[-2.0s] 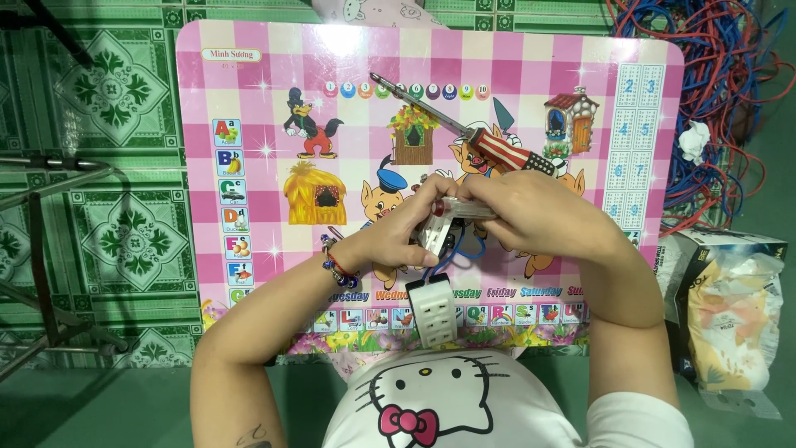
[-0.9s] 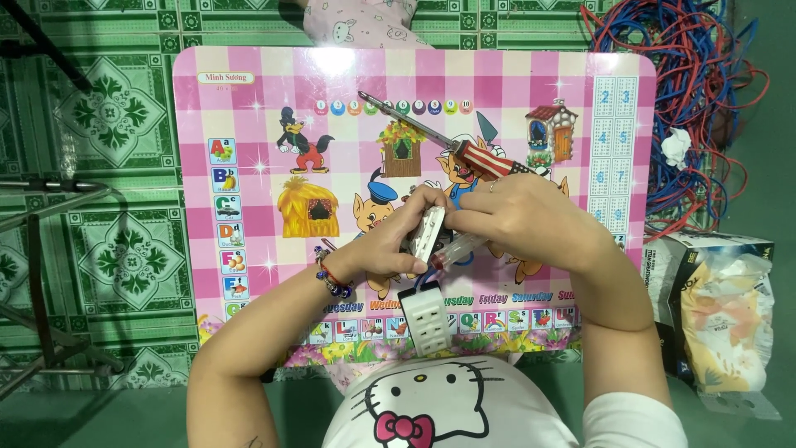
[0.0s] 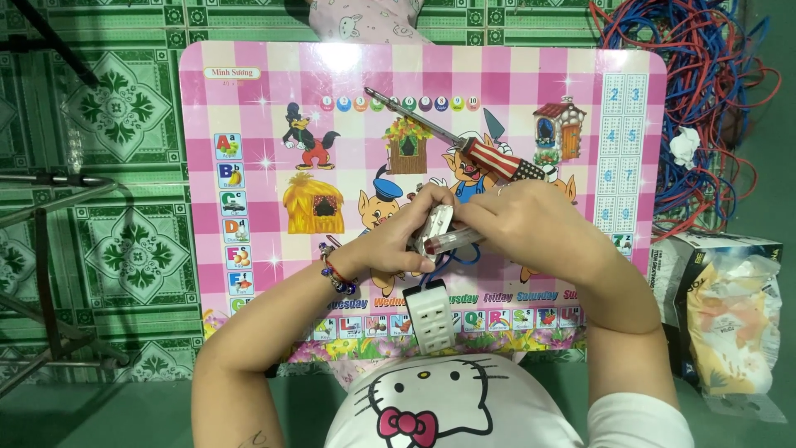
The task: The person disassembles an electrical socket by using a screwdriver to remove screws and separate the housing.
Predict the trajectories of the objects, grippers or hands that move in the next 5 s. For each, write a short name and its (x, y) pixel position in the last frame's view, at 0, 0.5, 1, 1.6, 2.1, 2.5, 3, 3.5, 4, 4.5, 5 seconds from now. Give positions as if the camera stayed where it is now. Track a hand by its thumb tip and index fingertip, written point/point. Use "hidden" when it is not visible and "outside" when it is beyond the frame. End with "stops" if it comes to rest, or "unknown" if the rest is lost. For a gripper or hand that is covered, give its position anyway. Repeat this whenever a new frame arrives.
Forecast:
clear tester screwdriver with red cap: (456, 239) (455, 240) (470, 238) (501, 193) (543, 206) (533, 207) (538, 235) (538, 234) (535, 241) (535, 239) (536, 233)
right hand: (479, 229)/(468, 221) (478, 230)/(465, 218) (487, 234)/(467, 222) (473, 219)/(489, 212) (497, 212)/(499, 215) (489, 209)/(495, 212) (498, 235)/(495, 239) (496, 232)/(500, 232) (497, 238)/(502, 237) (487, 255)/(504, 239) (487, 237)/(507, 230)

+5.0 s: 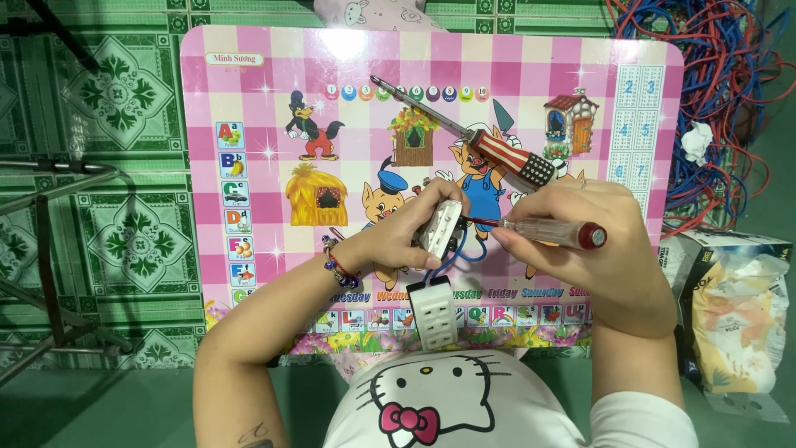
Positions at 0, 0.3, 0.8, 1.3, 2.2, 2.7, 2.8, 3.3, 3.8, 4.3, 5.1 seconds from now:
clear tester screwdriver with red cap: (544, 230) (543, 230) (535, 231) (545, 226) (475, 226) (463, 224) (461, 225) (527, 105) (479, 155) (480, 152) (479, 233)
right hand: (493, 234)/(514, 226) (493, 235)/(514, 227) (492, 235)/(508, 229) (500, 227)/(508, 222) (490, 218)/(481, 219) (481, 223)/(473, 212) (481, 223)/(473, 212) (537, 114)/(539, 127) (490, 165)/(486, 164) (492, 162)/(489, 155) (470, 248)/(461, 247)

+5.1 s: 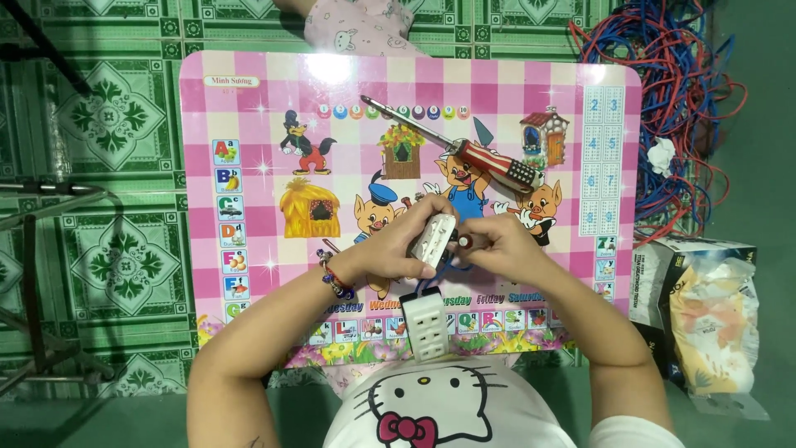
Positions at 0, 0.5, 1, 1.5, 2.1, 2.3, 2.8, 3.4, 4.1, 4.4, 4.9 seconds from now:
white socket plate with black terminals and blue wires: (435, 239) (405, 208) (400, 200) (414, 214) (411, 207) (401, 195) (407, 197) (409, 199) (413, 215) (407, 219) (406, 223)
white multi-outlet socket with black back: (425, 325) (435, 308) (435, 307) (421, 326) (412, 316) (427, 296) (442, 291) (440, 294) (445, 311) (456, 322) (461, 326)
clear tester screwdriver with red cap: (466, 241) (470, 221) (471, 222) (501, 220) (518, 182) (513, 187) (487, 222) (530, 227) (459, 308) (438, 319) (435, 326)
left hand: (437, 275)/(452, 218) (399, 228)/(416, 181) (388, 219)/(407, 173) (399, 206)/(436, 198) (391, 182)/(427, 182) (375, 168)/(408, 169) (382, 170)/(402, 172) (390, 170)/(401, 176) (401, 177)/(405, 180) (396, 172)/(396, 184) (397, 179)/(396, 186)
right hand: (458, 257)/(450, 255) (454, 222)/(459, 232) (457, 215)/(456, 212) (467, 215)/(468, 219) (506, 182)/(490, 178) (501, 186)/(489, 196) (495, 205)/(461, 224) (526, 229)/(508, 225) (429, 306)/(432, 295) (410, 313)/(416, 306) (410, 323)/(412, 317)

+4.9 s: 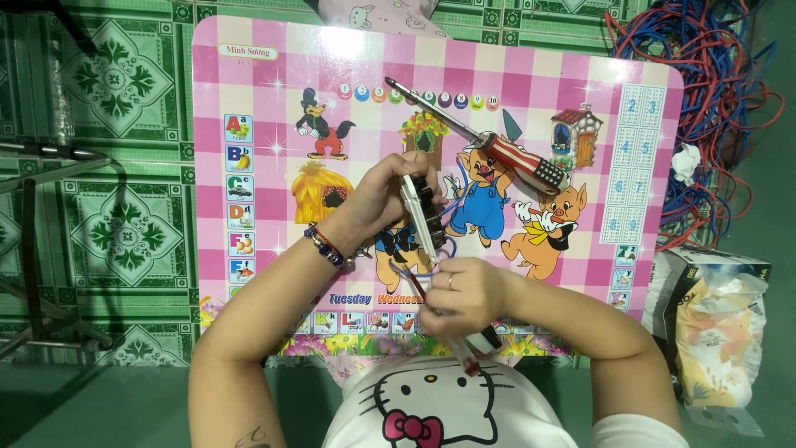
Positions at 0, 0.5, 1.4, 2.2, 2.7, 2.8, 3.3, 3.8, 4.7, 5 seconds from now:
white multi-outlet socket with black back: (480, 336) (475, 299) stops
clear tester screwdriver with red cap: (444, 326) (536, 297) (498, 301) (494, 306) (505, 300) (503, 302) (510, 284) (506, 291) stops
right hand: (419, 321)/(420, 314) (511, 294)/(501, 282) (470, 290)/(470, 283) (473, 289)/(469, 293) (477, 293)/(469, 291) (474, 292)/(468, 288) (482, 280)/(480, 275) (477, 282)/(475, 277) (483, 280)/(480, 280) (475, 277)/(483, 276)

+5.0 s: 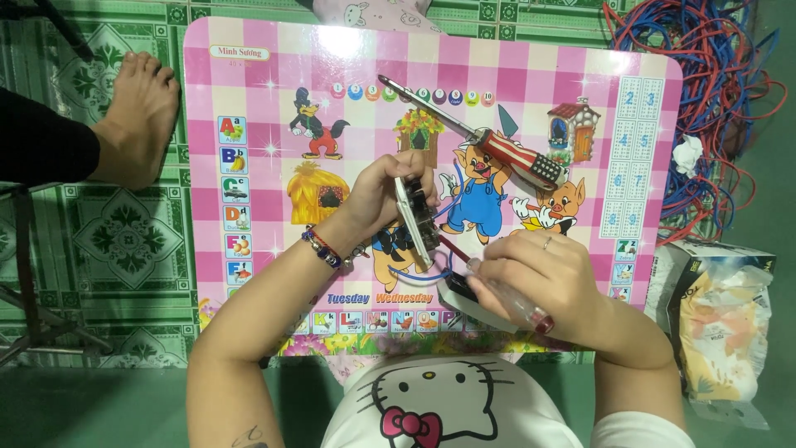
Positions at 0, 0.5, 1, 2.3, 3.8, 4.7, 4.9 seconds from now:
right hand: (473, 276)/(480, 275) (477, 273)/(477, 278) (465, 287)/(470, 276) (496, 288)/(493, 293) (481, 319)/(491, 301) (487, 309)/(493, 293) (485, 308)/(492, 293)

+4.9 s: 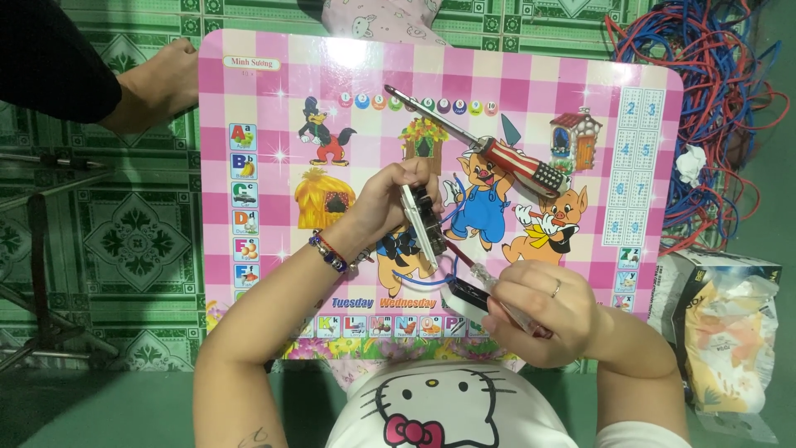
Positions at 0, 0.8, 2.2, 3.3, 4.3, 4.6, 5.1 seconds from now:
right hand: (488, 313)/(495, 298) (480, 323)/(485, 293) (513, 331)/(530, 325) (492, 300)/(515, 316) (485, 308)/(505, 301) (479, 313)/(497, 310) (470, 336)/(485, 314)

